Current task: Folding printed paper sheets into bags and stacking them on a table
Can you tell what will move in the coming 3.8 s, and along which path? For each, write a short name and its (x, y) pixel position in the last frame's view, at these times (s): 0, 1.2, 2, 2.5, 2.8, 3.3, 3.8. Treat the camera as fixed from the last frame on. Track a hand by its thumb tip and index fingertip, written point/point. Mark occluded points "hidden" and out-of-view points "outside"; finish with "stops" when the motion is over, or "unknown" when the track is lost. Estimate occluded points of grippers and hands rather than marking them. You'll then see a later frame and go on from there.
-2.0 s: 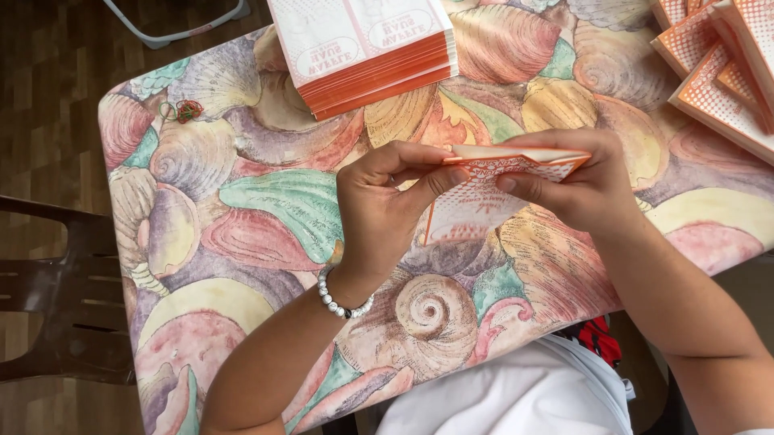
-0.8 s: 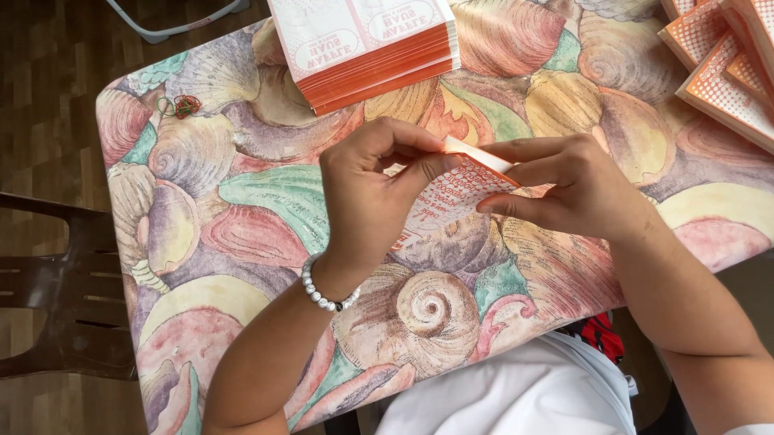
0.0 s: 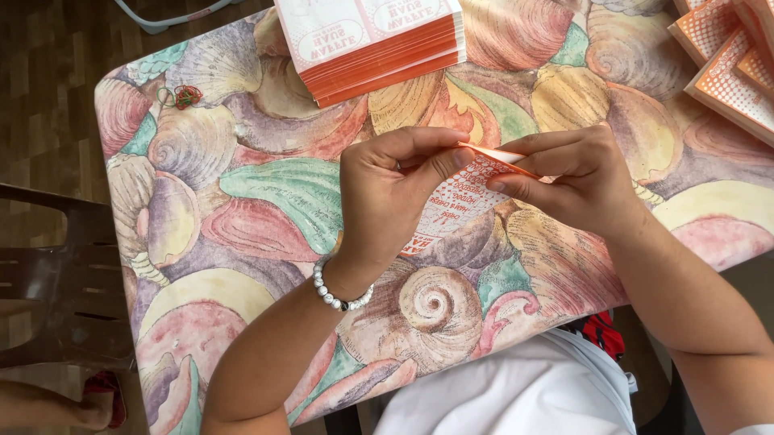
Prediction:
folded orange and white paper bag: (462, 196) (495, 192) (479, 144) (496, 147) stops
left hand: (470, 156)/(463, 142) (448, 147)/(443, 143) (414, 148)/(409, 145) (444, 175)/(446, 144) (448, 188)/(445, 140) stops
right hand: (492, 188)/(499, 182) (554, 135)/(557, 118) (430, 174)/(441, 173) (473, 197)/(469, 193) (495, 190)/(488, 188) (526, 191)/(516, 179) (499, 154)/(484, 135)

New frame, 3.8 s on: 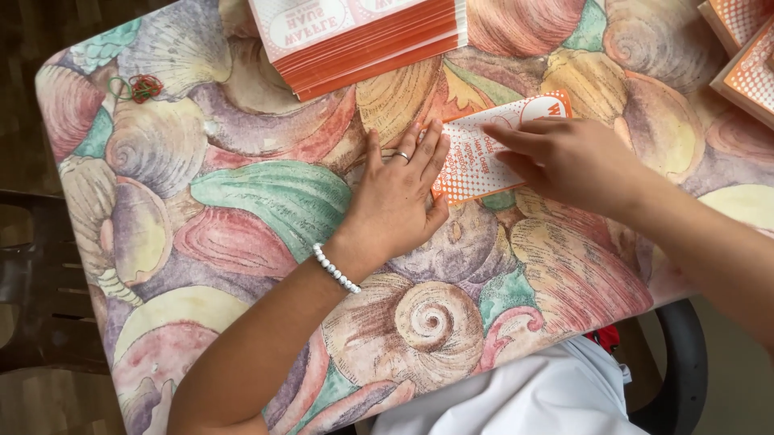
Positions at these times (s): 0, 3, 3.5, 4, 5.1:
right hand: (505, 157)/(487, 133) outside outside outside outside

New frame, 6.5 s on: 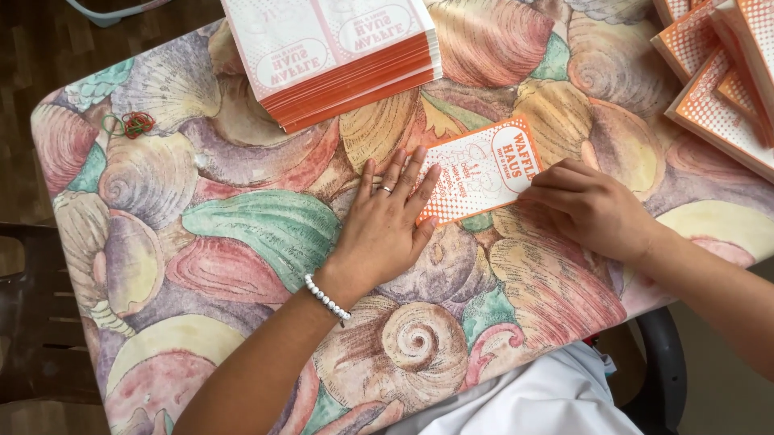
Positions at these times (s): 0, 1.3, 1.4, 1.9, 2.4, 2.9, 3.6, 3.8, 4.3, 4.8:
folded orange and white paper bag: (472, 174) (467, 171) (466, 172) (497, 172) (531, 203) outside hidden hidden hidden hidden
thin bunch of unfolded printed sheets: (324, 27) (324, 27) (324, 27) (324, 27) (324, 27) (324, 27) outside stops
left hand: (440, 219)/(440, 163) (437, 223)/(428, 167) (436, 201)/(427, 156) (499, 154)/(489, 158) (478, 204)/(436, 214) (282, 89)/(242, 33) (262, 68)/(228, 34) (277, 77)/(225, 47) (261, 65)/(258, 58) (269, 72)/(236, 53)
right hand: (539, 200)/(522, 194) (541, 208)/(523, 206) (538, 208)/(525, 206) (515, 168)/(530, 107) (650, 179)/(644, 180) outside (291, 52)/(291, 57) (278, 61)/(288, 53) (304, 43)/(282, 58) (278, 39)/(290, 46)

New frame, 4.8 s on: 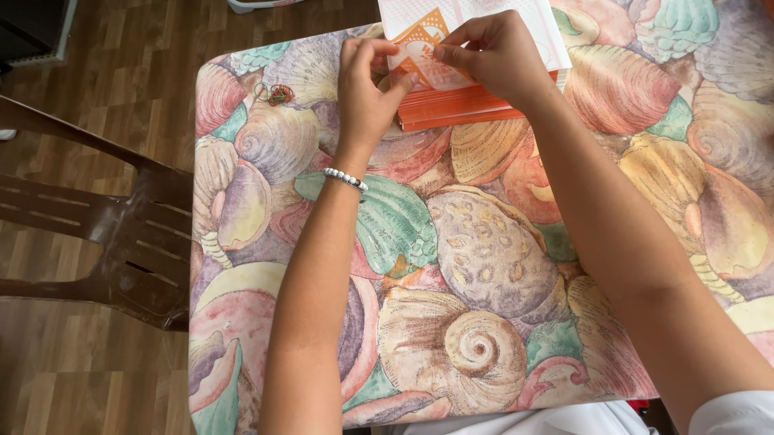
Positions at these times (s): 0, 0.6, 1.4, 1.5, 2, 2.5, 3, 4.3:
thin bunch of unfolded printed sheets: (469, 27) (470, 30) (474, 74) (473, 75) (466, 143) (526, 148) (532, 158) (523, 156)
left hand: (415, 76)/(396, 55) (418, 75)/(391, 32) (412, 82)/(420, 78) (411, 86)/(419, 84) (414, 147)/(384, 99) (412, 155)/(392, 107) (450, 167)/(454, 133) (446, 170)/(449, 147)
right hand: (434, 51)/(441, 58) (439, 63)/(425, 19) outside outside (559, 60)/(569, 27) (592, 159)/(594, 146) (595, 176)/(615, 129) (588, 173)/(612, 146)

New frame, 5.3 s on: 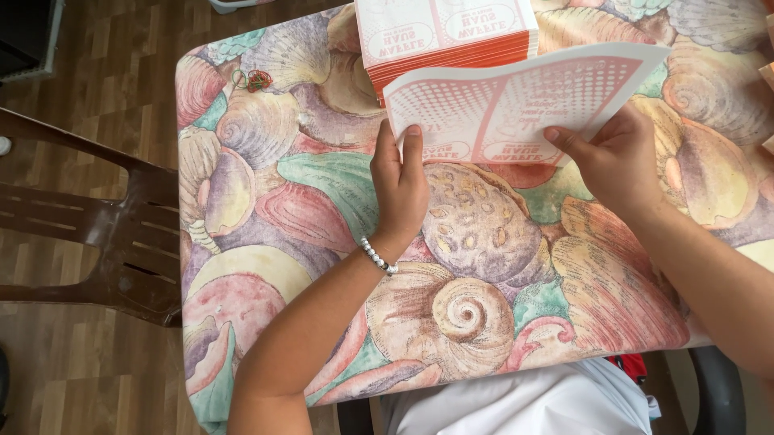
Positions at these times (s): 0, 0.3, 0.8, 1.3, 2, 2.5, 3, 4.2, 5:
thin bunch of unfolded printed sheets: (493, 116) (493, 115) (494, 104) (494, 109) (504, 184) (503, 236) stops
left hand: (413, 131)/(419, 115) (410, 130)/(412, 112) (416, 129)/(418, 113) (417, 129)/(422, 114) (435, 197)/(447, 199) (423, 178)/(428, 171) stops
right hand: (549, 134)/(561, 111) (551, 133)/(559, 117) (545, 136)/(546, 126) (535, 105)/(614, 6) (509, 97)/(508, 116) (475, 175)/(470, 173) (481, 171)/(469, 168) (476, 174)/(473, 169) (475, 174)/(467, 168)

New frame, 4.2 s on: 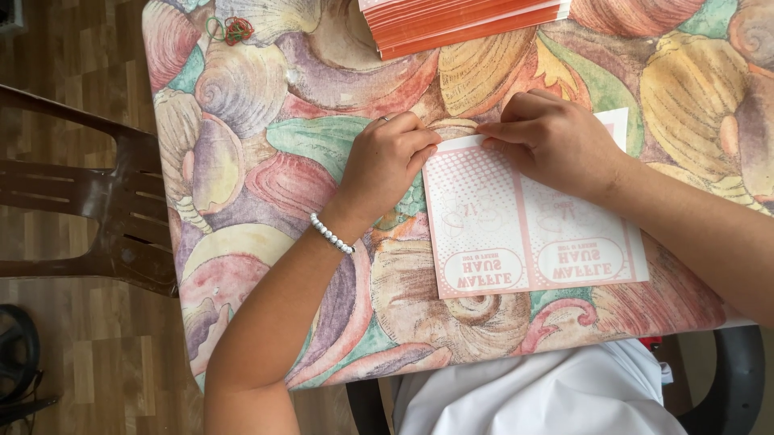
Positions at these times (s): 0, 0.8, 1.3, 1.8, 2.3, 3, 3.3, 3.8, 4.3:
left hand: (431, 146)/(437, 143) (433, 147)/(434, 143) (433, 150)/(434, 148) (437, 157)/(450, 148) (438, 148)/(431, 171) (442, 149)/(450, 150) (440, 153)/(428, 179) (412, 150)/(417, 149) (441, 183)/(465, 146)
right hand: (490, 140)/(486, 134) (489, 140)/(480, 133) (533, 133)/(496, 139) (523, 156)/(500, 144) (523, 163)/(489, 146) (526, 159)/(482, 145) (526, 160)/(477, 146) (525, 163)/(473, 148) (522, 159)/(499, 147)

